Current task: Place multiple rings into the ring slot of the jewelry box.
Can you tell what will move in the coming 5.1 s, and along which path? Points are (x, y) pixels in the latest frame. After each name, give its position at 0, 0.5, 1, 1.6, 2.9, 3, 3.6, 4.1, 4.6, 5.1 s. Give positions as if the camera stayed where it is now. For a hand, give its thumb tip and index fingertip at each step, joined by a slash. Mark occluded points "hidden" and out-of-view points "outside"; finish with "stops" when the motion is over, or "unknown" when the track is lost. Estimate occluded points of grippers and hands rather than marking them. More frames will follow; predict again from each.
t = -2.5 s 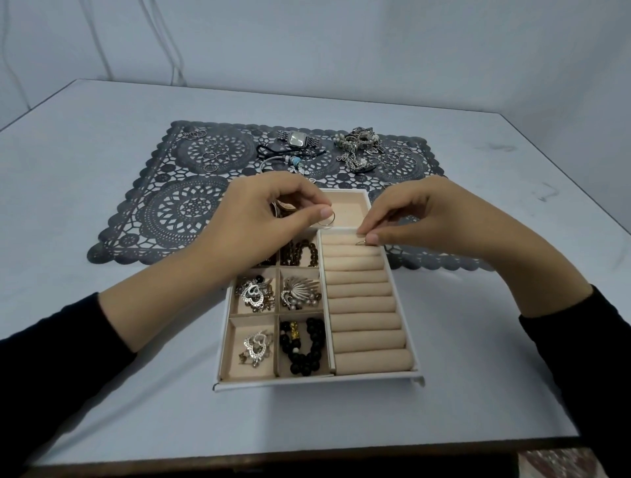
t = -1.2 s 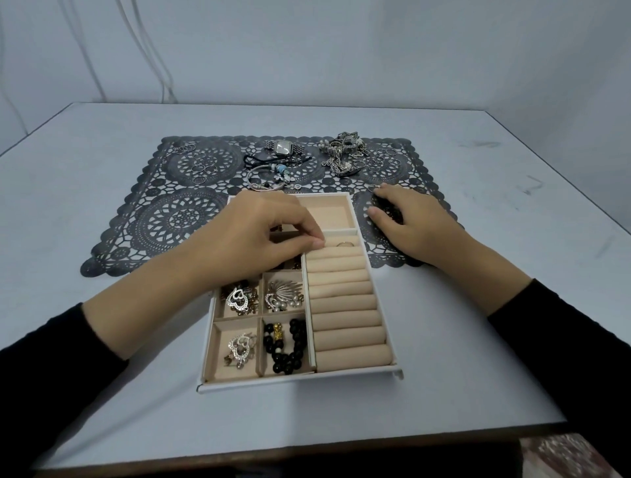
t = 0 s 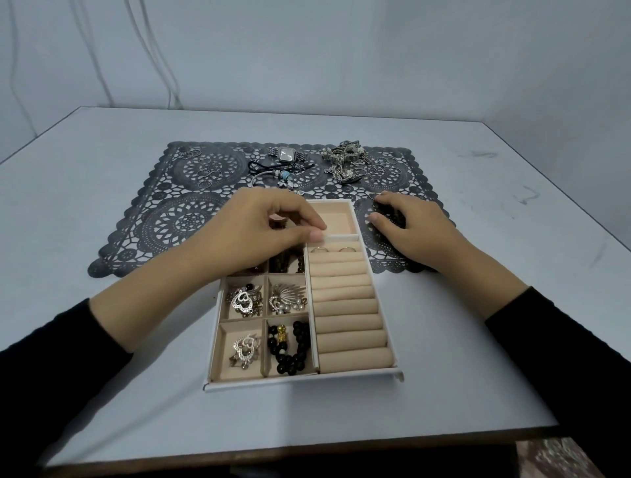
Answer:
thin gold ring: hidden hidden hidden (372, 192) (349, 256) (349, 258) stops
thin gold ring: hidden hidden hidden (210, 184) (313, 224) (313, 224) (314, 227) (313, 227) (316, 232) (321, 253)
left hand: (324, 233)/(326, 226) (213, 174)/(217, 163) (205, 181)/(208, 177) (206, 182)/(203, 178) (310, 215)/(309, 212) (311, 217)/(310, 213) (311, 219)/(311, 215) (311, 219)/(311, 216) (316, 226)/(314, 220) (325, 244)/(324, 240)
right hand: (372, 212)/(374, 192) (379, 195)/(380, 185) (372, 194)/(374, 191) (374, 193)/(373, 187) (353, 255)/(345, 245) (353, 257)/(345, 249) (348, 251)/(341, 246) (349, 256)/(343, 248) (359, 219)/(353, 214) (376, 215)/(377, 194)

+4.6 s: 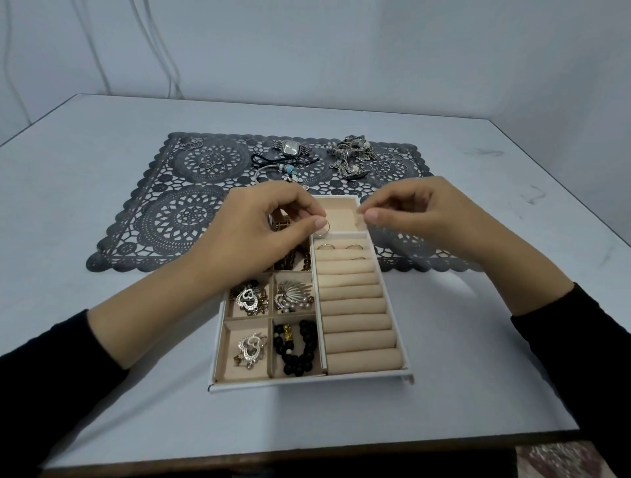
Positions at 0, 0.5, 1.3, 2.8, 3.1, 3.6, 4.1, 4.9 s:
thin gold ring: (321, 228) (327, 249) (330, 257) stops
left hand: (324, 222)/(321, 216) (332, 241)/(332, 236) (336, 247)/(337, 243) (217, 154)/(225, 146) (194, 164)/(197, 155) (205, 160)/(207, 158) (206, 160)/(205, 159) (205, 163)/(202, 160)
right hand: (368, 215)/(361, 211) (383, 211)/(383, 190) (381, 212)/(383, 191) (390, 184)/(393, 172) (384, 172)/(385, 163) (380, 168)/(379, 166) stops

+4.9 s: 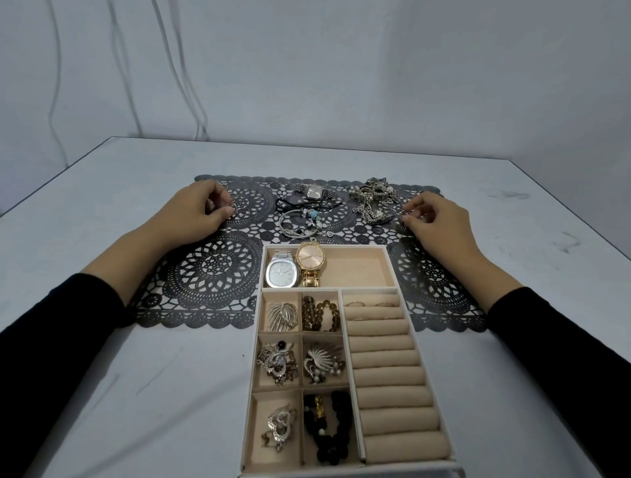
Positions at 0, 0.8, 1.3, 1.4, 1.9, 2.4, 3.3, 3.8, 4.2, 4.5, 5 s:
thin ring with small stones: (401, 217) (398, 234) (390, 300) (389, 312) (393, 333) stops
thin metal ring: (233, 214) (270, 206) (337, 257) (342, 263) (351, 277) (349, 271) (349, 273) (350, 274) (351, 278) (356, 298) (358, 317)
left hand: (231, 207)/(227, 204) (272, 201)/(267, 202) (345, 265)/(335, 260) (351, 272)/(339, 266) (361, 287)/(351, 282) (358, 280)/(346, 277) (357, 283)/(347, 279) (358, 286)/(348, 281) (362, 291)/(352, 287) (369, 308)/(360, 304) (374, 330)/(366, 323)
right hand: (407, 215)/(405, 211) (404, 237)/(400, 225) (398, 299)/(391, 292) (397, 309)/(390, 305) (399, 328)/(390, 325) (400, 336)/(390, 329) (399, 335)/(391, 326) (395, 336)/(390, 327) (406, 294)/(396, 290) (426, 246)/(421, 231) (412, 263)/(413, 239)

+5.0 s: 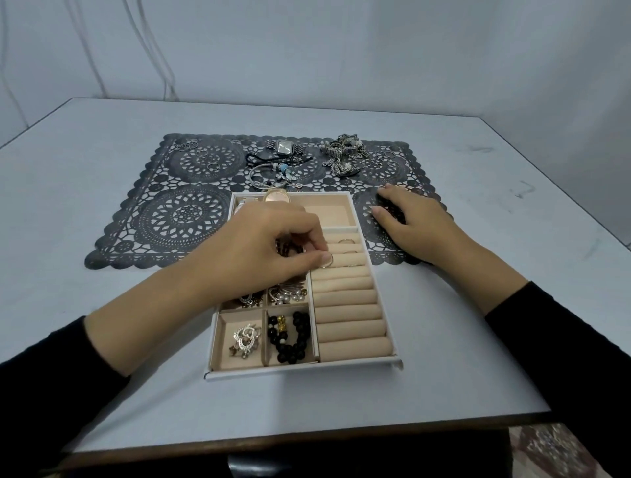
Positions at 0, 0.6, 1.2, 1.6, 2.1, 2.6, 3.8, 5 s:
thin metal ring: hidden hidden hidden hidden hidden hidden (383, 175) (354, 236)
thin gold ring: hidden hidden hidden hidden hidden hidden (221, 178) (315, 224)
left hand: (331, 258)/(324, 253) (328, 256)/(330, 254) (328, 260)/(330, 255) (329, 262)/(330, 253) (264, 177)/(272, 173) (205, 167)/(205, 151) (220, 177)/(220, 172) (313, 218)/(314, 214)
right hand: (375, 208)/(378, 187) (374, 208)/(376, 187) (374, 208)/(376, 187) (373, 208)/(377, 187) (379, 192)/(383, 176) (386, 170)/(391, 155) (382, 178)/(387, 175) (363, 233)/(354, 224)

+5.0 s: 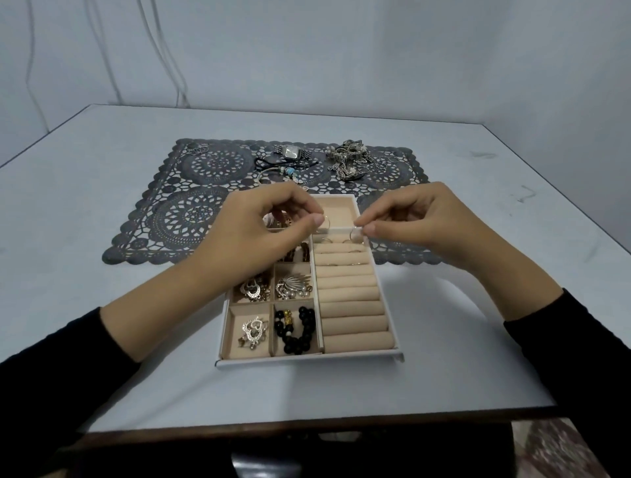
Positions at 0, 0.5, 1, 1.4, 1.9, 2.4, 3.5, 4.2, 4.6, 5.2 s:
thin metal ring: (358, 236) (359, 269) (360, 271) stops
thin gold ring: (321, 224) (326, 235) (326, 236) (326, 237) (328, 243) (332, 266) (333, 274) stops
left hand: (319, 218)/(320, 214) (326, 230)/(325, 225) (326, 230)/(325, 226) (326, 231)/(325, 227) (329, 237)/(328, 234) (335, 260)/(335, 254) (334, 271)/(340, 261) (242, 171)/(249, 162) (219, 164)/(213, 149) (222, 172)/(230, 166)
right hand: (366, 233)/(359, 225) (363, 268)/(353, 261) (363, 267)/(351, 258) (360, 273)/(350, 263) (366, 225)/(357, 222) (378, 213)/(378, 189) (377, 213)/(377, 192) (385, 187)/(389, 170) (379, 172)/(380, 173) (381, 175)/(376, 170)

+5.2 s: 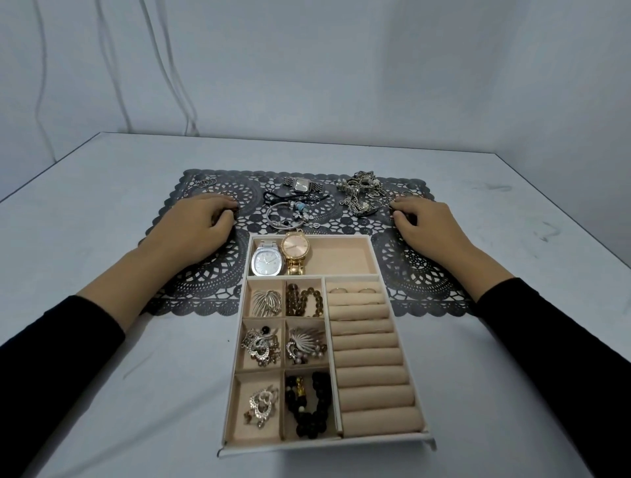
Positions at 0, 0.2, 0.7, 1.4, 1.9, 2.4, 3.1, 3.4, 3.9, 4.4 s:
thin metal ring: hidden hidden hidden (393, 213) (390, 210) (396, 214) (379, 252) (382, 321) (381, 344) (383, 347)
thin metal ring: hidden hidden hidden (244, 214) (244, 214) (248, 210) (301, 240) (310, 249) (315, 256) (317, 258)
left hand: (230, 208)/(238, 200) (236, 211)/(243, 210) (242, 210)/(242, 207) (241, 212)/(242, 208) (242, 210)/(242, 208) (248, 204)/(245, 204) (298, 236)/(295, 229) (308, 245)/(306, 238) (312, 250)/(308, 243) (314, 251)/(311, 246)
right hand: (396, 211)/(390, 204) (400, 207)/(393, 199) (389, 206)/(393, 209) (394, 209)/(394, 211) (388, 207)/(396, 209) (397, 216)/(401, 209) (386, 256)/(381, 240) (391, 319)/(380, 305) (383, 343)/(371, 329) (387, 345)/(370, 329)

